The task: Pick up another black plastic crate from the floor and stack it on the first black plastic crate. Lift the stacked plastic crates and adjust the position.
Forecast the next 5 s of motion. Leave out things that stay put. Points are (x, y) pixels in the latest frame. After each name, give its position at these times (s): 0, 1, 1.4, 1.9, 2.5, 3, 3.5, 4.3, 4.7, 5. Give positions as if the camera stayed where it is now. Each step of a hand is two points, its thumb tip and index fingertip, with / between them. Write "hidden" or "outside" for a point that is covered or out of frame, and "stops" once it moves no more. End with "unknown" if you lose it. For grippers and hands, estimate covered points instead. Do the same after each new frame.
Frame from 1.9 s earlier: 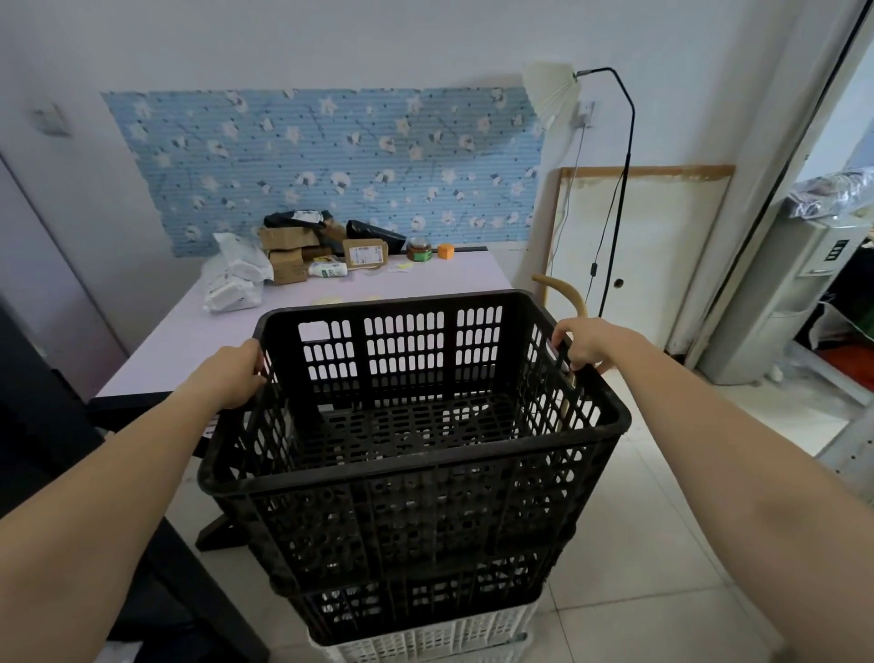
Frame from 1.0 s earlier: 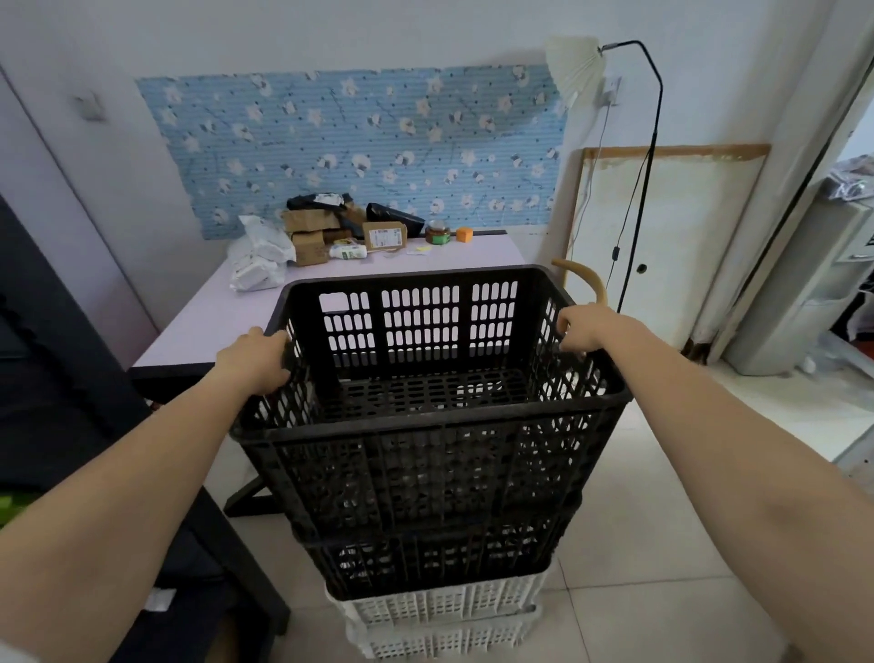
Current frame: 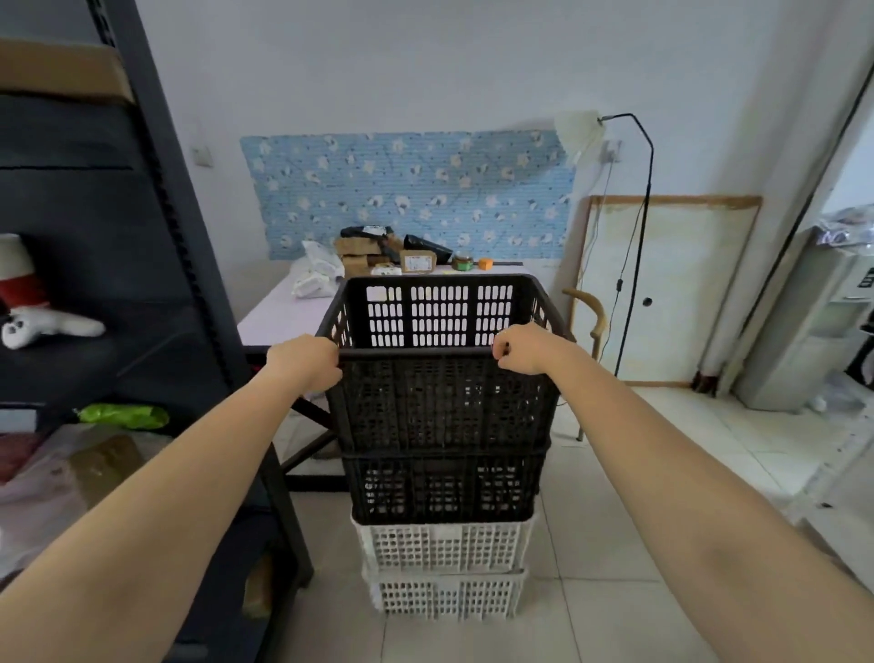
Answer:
black plastic crate: (445, 364) (445, 364) (445, 364) (445, 364) (439, 364) (442, 361) (442, 360) (442, 399) stops
black plastic crate: (444, 484) (444, 484) (444, 484) (444, 484) (431, 482) (431, 479) (430, 477) (440, 465) (440, 452) (438, 451)
left hand: (332, 371)/(328, 376) (309, 576)/(308, 536) (329, 480)/(325, 444) (365, 465)/(339, 434) (366, 459)/(343, 431) (364, 458)/(341, 427) (365, 459)/(338, 430) (380, 537)/(350, 510) (381, 530)/(364, 509) (377, 528)/(366, 507)
right hand: (503, 360)/(495, 359) (585, 548)/(572, 541) (536, 472)/(541, 461) (517, 453)/(548, 435) (508, 443)/(537, 441) (512, 445)/(544, 443) (511, 445)/(544, 440) (521, 516)/(531, 509) (523, 515)/(522, 516) (524, 515)/(521, 520)

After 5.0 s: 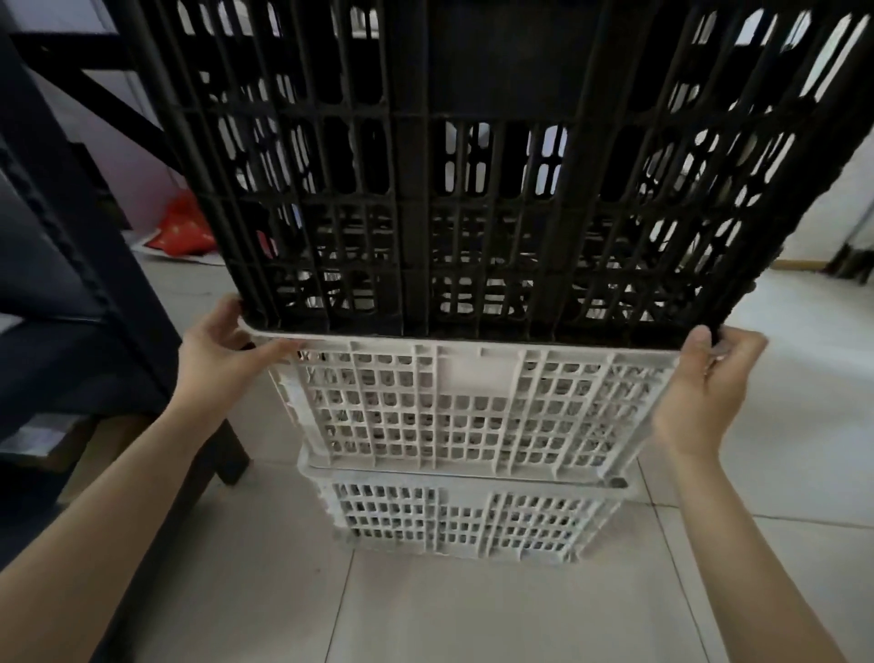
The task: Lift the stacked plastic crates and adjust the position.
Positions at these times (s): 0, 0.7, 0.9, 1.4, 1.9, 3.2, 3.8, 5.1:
black plastic crate: (493, 10) (493, 10) (493, 10) (493, 10) (493, 10) (493, 10) (493, 10) outside
black plastic crate: (471, 171) (479, 193) (475, 213) (480, 242) (480, 246) (475, 236) (483, 210) (510, 31)
white plastic crate: (467, 407) (469, 407) (462, 400) (457, 375) (460, 375) (462, 392) (470, 390) (498, 163)
white plastic crate: (462, 518) (462, 518) (462, 518) (462, 518) (462, 518) (462, 518) (462, 518) (464, 473)
left hand: (305, 344)/(278, 296) (305, 343)/(277, 302) (339, 423)/(303, 393) (360, 483)/(318, 453) (361, 484)/(316, 431) (352, 480)/(317, 438) (225, 279)/(140, 207) outside
right hand: (701, 330)/(704, 337) (697, 330)/(709, 327) (669, 415)/(699, 383) (630, 448)/(624, 471) (636, 439)/(618, 426) (649, 464)/(626, 448) (787, 373)/(812, 314) outside

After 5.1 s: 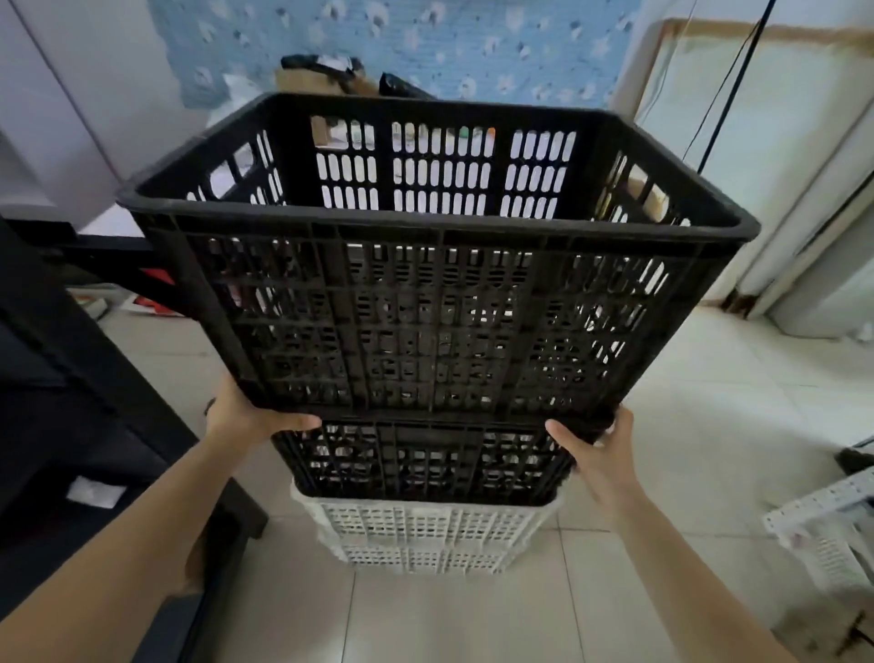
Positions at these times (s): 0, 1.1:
black plastic crate: (437, 260) (433, 229)
black plastic crate: (430, 459) (421, 408)
white plastic crate: (426, 522) (416, 458)
white plastic crate: (425, 558) (421, 508)
left hand: (321, 422)/(260, 363) (327, 371)/(270, 327)
right hand: (540, 424)/(590, 396) (523, 370)/(568, 354)

